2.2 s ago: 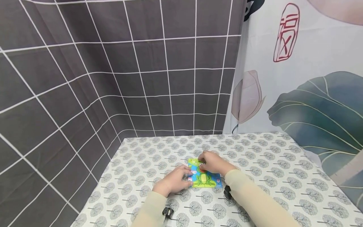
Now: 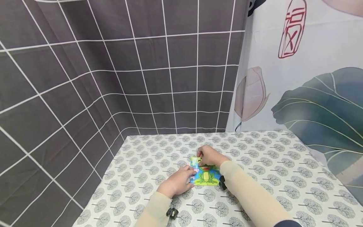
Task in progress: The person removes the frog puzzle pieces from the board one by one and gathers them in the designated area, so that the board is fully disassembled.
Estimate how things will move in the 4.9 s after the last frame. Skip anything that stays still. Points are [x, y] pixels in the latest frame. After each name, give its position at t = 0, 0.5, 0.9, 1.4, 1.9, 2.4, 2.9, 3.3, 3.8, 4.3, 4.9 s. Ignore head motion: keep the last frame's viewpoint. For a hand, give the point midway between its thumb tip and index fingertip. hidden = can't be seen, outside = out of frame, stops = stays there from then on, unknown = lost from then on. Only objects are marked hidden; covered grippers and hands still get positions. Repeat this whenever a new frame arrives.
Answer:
green and blue corner puzzle piece: [196, 162] [196, 161] [197, 160] [204, 159] [210, 158] [217, 157] [226, 158] [227, 160] [229, 162] [228, 162] hidden
right hand: [201, 164] [202, 162] [203, 159] [211, 158] [216, 157] [223, 155] [232, 157] [234, 160] [235, 161] [234, 159] [216, 161]

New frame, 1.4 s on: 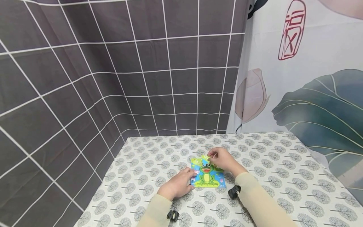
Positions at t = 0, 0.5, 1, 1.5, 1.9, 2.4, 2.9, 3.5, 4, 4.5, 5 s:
green and blue corner puzzle piece: [205, 161] [211, 160] [218, 159] [226, 160] [228, 162] [229, 163] [229, 164] hidden hidden hidden hidden
left hand: [199, 182] [198, 181] [199, 181] [198, 181] [198, 181] [198, 181] [198, 181] [201, 181] [205, 179] [207, 182] [207, 182]
right hand: [211, 160] [217, 159] [223, 157] [233, 159] [234, 161] [235, 162] [234, 161] [217, 163] [211, 164] stops

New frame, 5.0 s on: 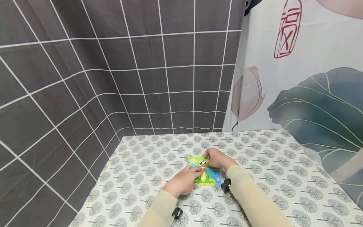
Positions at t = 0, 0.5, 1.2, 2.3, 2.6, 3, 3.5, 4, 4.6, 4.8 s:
frog eyes puzzle piece: [202, 162] [203, 162] [203, 162] [203, 162] [204, 161] [206, 161] [212, 161] [222, 158] [231, 159] [235, 159]
right hand: [207, 164] [208, 163] [209, 162] [209, 162] [210, 162] [212, 161] [218, 161] [229, 159] [237, 160] [242, 160]

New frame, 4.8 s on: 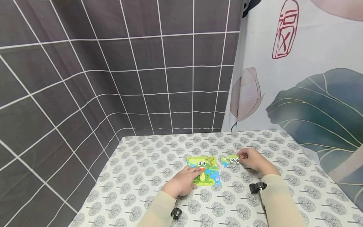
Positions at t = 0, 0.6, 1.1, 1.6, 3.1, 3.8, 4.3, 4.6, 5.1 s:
left hand: [203, 179] [203, 179] [203, 179] [203, 181] [211, 181] stops
right hand: [241, 160] [246, 162] [247, 162] [241, 161] [215, 165] stops

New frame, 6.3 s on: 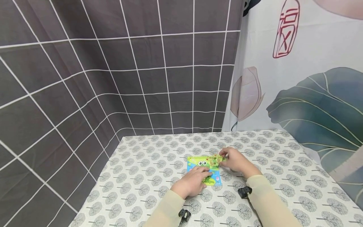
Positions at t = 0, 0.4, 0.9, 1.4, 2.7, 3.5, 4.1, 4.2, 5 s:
green corner puzzle piece with dragonfly: [219, 159] [226, 156] [235, 157] [245, 161] [255, 163] stops
right hand: [222, 160] [229, 158] [239, 160] [249, 162] [261, 164] [240, 157] [213, 162] [209, 164] [199, 171]

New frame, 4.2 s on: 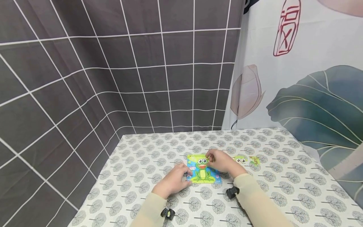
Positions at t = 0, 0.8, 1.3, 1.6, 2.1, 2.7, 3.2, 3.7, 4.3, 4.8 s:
blue puzzle piece with pink lotus: [194, 168] [194, 168] [194, 168] [194, 168] [194, 167] [194, 167] [195, 166] [202, 164] [213, 165] [221, 168]
right hand: [209, 162] [199, 169] [199, 169] [199, 169] [200, 166] [199, 166] [201, 166] [209, 163] [220, 165] [228, 168]

